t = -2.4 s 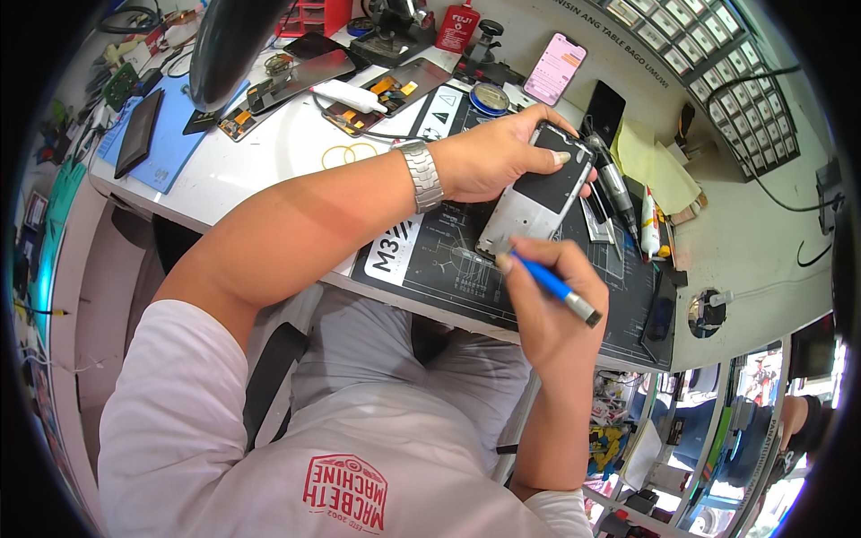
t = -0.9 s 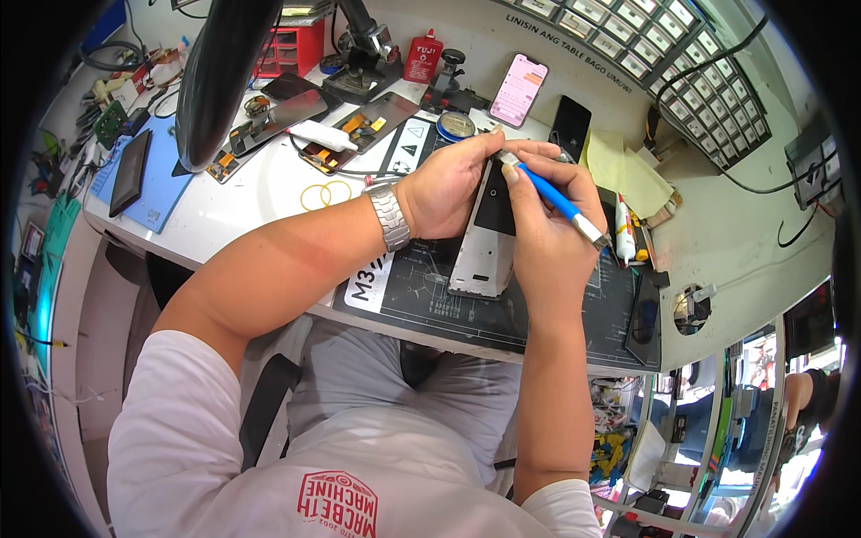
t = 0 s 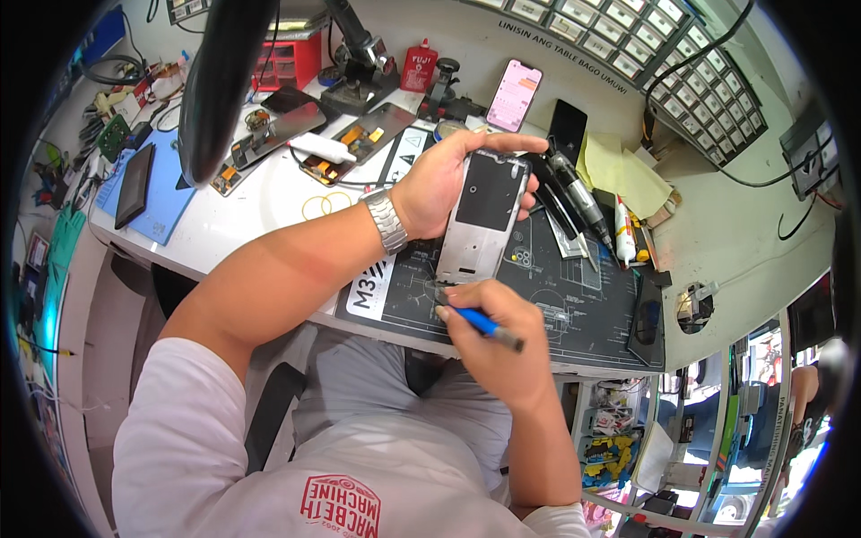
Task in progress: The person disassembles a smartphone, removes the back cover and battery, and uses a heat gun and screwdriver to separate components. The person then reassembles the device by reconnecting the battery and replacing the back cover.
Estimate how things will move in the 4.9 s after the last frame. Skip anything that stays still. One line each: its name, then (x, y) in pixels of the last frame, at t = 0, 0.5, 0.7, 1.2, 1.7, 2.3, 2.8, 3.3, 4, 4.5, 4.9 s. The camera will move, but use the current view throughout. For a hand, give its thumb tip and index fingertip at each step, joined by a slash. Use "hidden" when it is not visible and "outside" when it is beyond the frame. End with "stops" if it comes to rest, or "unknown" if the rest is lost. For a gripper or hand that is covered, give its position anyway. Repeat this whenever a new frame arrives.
silver and black phone chassis: (482, 219) (481, 216) (478, 214) (476, 208) (480, 200) (467, 187) (470, 184) (461, 175) (481, 168) (452, 251) (448, 256)
blue-handled scraper tool: (479, 320) (516, 312) (569, 302) (513, 287) (647, 297) (572, 252) (642, 227) (643, 215) stops
left hand: (485, 125)/(542, 148) (480, 124)/(537, 147) (476, 121)/(533, 142) (470, 115)/(529, 135) (466, 110)/(526, 126) (448, 98)/(510, 109) (428, 72)/(516, 106) (409, 66)/(494, 94) (498, 136)/(497, 101) (493, 231)/(510, 205) (490, 242)/(504, 212)
right hand: (454, 305)/(462, 292) (477, 298)/(491, 301) (532, 273)/(539, 275) (506, 253)/(515, 259) (643, 268)/(648, 270) (557, 211)/(559, 215) (639, 228)/(647, 221) (474, 180)/(476, 195) (530, 129)/(525, 143) (623, 234)/(628, 231) (633, 227)/(635, 229)

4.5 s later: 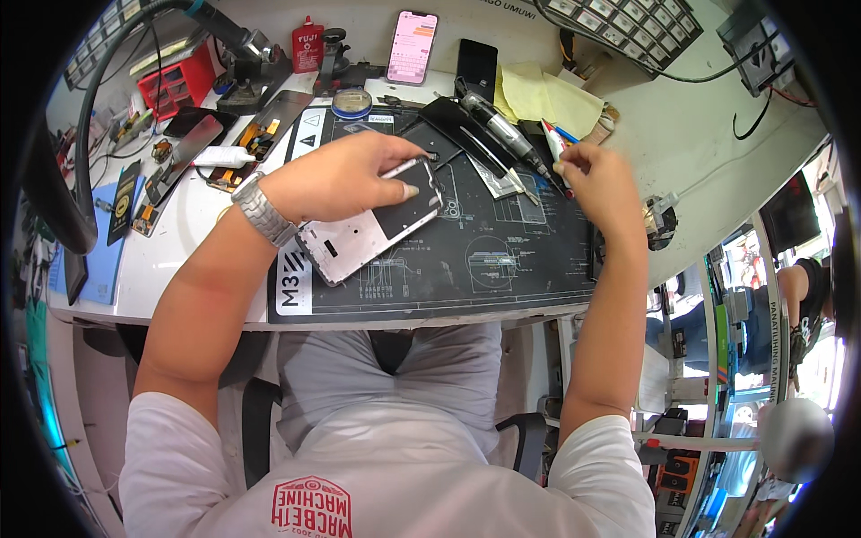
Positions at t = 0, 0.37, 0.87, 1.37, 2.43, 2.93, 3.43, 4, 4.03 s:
silver and black phone chassis: (373, 222) (370, 227) (381, 229) (374, 230) (373, 231) (362, 161) (355, 116) (359, 107) (351, 106)
blue-handled scraper tool: (566, 136) (566, 136) (578, 137) (481, 226) (472, 220) (529, 191) (539, 173) stops
left hand: (409, 190)/(424, 158) (409, 202)/(421, 167) (411, 195)/(424, 167) (406, 198)/(419, 168) (407, 197)/(422, 167) (389, 123)/(399, 96) (341, 65)/(358, 57) (327, 63)/(353, 59) (322, 63)/(349, 59)
right hand: (559, 161)/(565, 158) (570, 152)/(573, 154) (592, 147)/(591, 132) (453, 223)/(463, 222) (434, 225)/(445, 224) (511, 199)/(528, 196) (402, 284)/(415, 199) (385, 130)/(389, 114) (374, 114)/(373, 108)

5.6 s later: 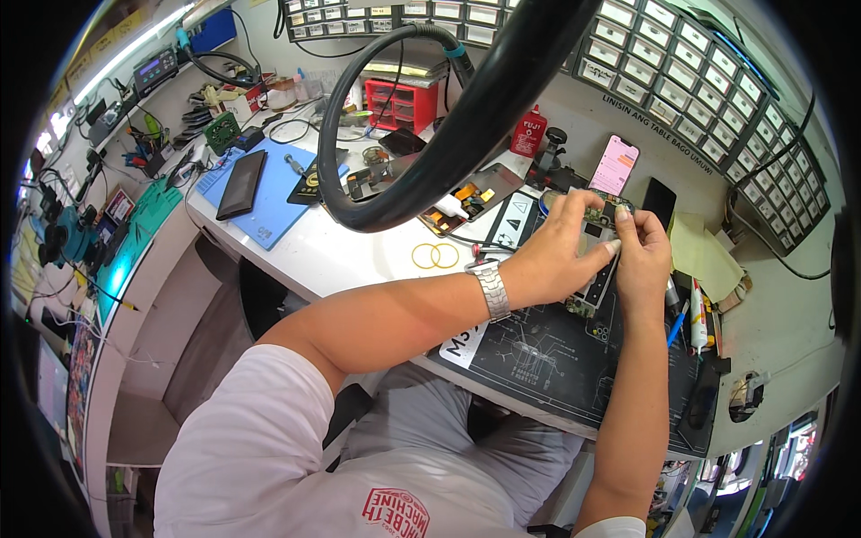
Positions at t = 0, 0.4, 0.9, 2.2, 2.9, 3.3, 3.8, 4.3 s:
silver and black phone chassis: (595, 262) (572, 255) (533, 169) (528, 169) (525, 166) (527, 166) (529, 168) (564, 206)
left hand: (609, 248)/(592, 194) (593, 205)/(593, 205) (518, 129)/(528, 127) (516, 130)/(523, 126) (512, 124)/(521, 126) (512, 123)/(521, 123) (517, 128)/(526, 126) (558, 158)/(565, 158)
right hand: (623, 208)/(617, 219) (636, 200)/(599, 203) (654, 203)/(646, 214) (565, 239)/(563, 229) (573, 238)/(572, 217) (569, 237)/(564, 222) (604, 264)/(606, 256) (580, 240)/(579, 237)

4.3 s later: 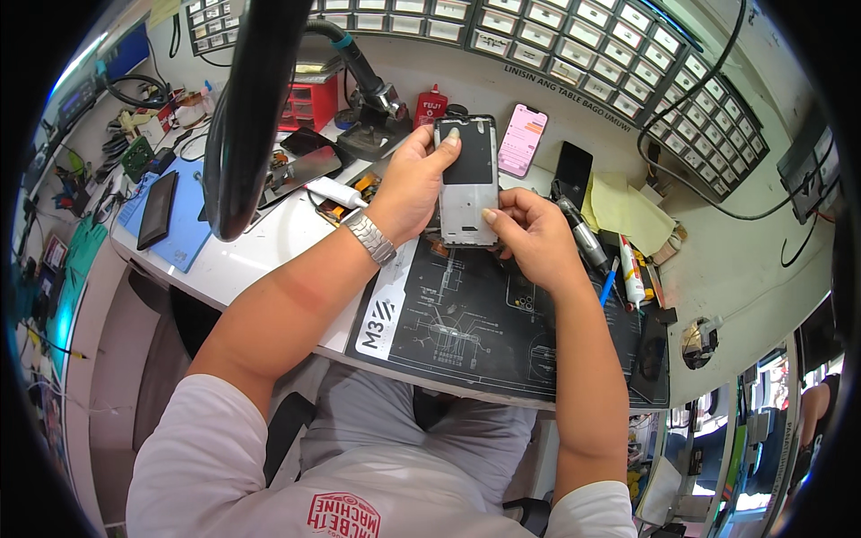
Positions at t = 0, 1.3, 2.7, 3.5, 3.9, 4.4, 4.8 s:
silver and black phone chassis: (467, 182) (439, 162) (439, 170) (423, 174) (469, 287) (465, 279) (465, 279)
black phone screen with shiny back: (557, 238) (557, 238) (630, 201) (548, 217) (546, 241) stops
left hand: (455, 134)/(464, 133) (426, 114)/(461, 114) (425, 117)/(466, 124) (430, 129)/(448, 140) (503, 268)/(486, 235) (395, 145)/(381, 147) (311, 170)/(288, 169)
right hand: (487, 214)/(488, 210) (566, 203)/(577, 186) (661, 196)/(622, 176) (546, 236)/(568, 203) (544, 240)/(563, 215) (551, 225)/(562, 213) (552, 221)/(563, 215)

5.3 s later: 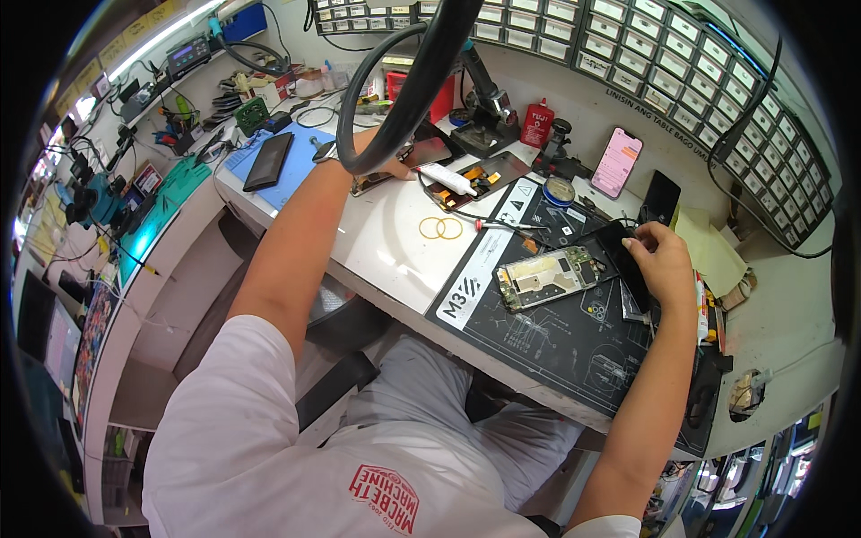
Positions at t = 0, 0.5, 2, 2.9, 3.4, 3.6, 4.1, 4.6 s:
black phone screen with shiny back: (624, 262) (624, 263) (672, 241) (653, 246) (655, 250) (658, 254) (658, 248) (658, 265)
grey phone screen with orange flex cable: (478, 179) (478, 179) (478, 179) (477, 173) (429, 141) stops
replacement screen with colorful flex cable: hidden hidden hidden hidden (468, 185) (468, 185) (471, 188) (478, 117)
silver metal-backed phone display: (414, 156) (318, 167) (344, 161) stops
left hand: (410, 176)/(411, 138) (335, 170)/(321, 144) (456, 154)/(454, 139) (491, 165)/(469, 145) (421, 143)/(411, 118) (455, 133)/(448, 108) (485, 205)/(455, 170) (484, 113)/(470, 109)
right hand: (630, 243)/(642, 239) (630, 241)/(642, 238) (688, 239)/(673, 221) (663, 244)/(653, 234) (666, 246)/(657, 238) (667, 250)/(661, 243) (668, 244)/(662, 238) (692, 238)/(700, 230)

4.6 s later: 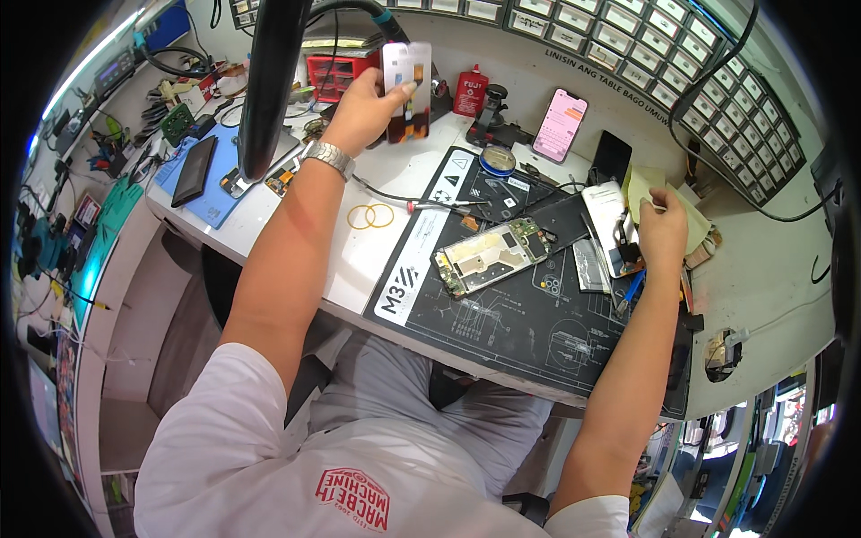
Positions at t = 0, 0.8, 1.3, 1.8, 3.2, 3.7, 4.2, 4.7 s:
silver and black phone chassis: (494, 256) (494, 256) (494, 256) (510, 246) (474, 163) (455, 174) stops
replacement screen with colorful flex cable: (406, 91) (555, 196) (564, 181) (629, 153) (560, 158) (541, 165) (533, 164) (534, 167)
left hand: (411, 87)/(397, 84) (556, 181)/(552, 181) (552, 173)/(547, 172) (525, 263)/(524, 224) (483, 122)/(544, 129) (466, 138)/(532, 150) (477, 128)/(523, 156) (479, 136)/(524, 162)
right hand: (649, 199)/(657, 190) (578, 193)/(578, 183) (597, 205)/(559, 164) (620, 170)/(623, 156) (576, 171)/(555, 157) (554, 180)/(558, 157) (543, 195)/(533, 151) (546, 187)/(554, 173)

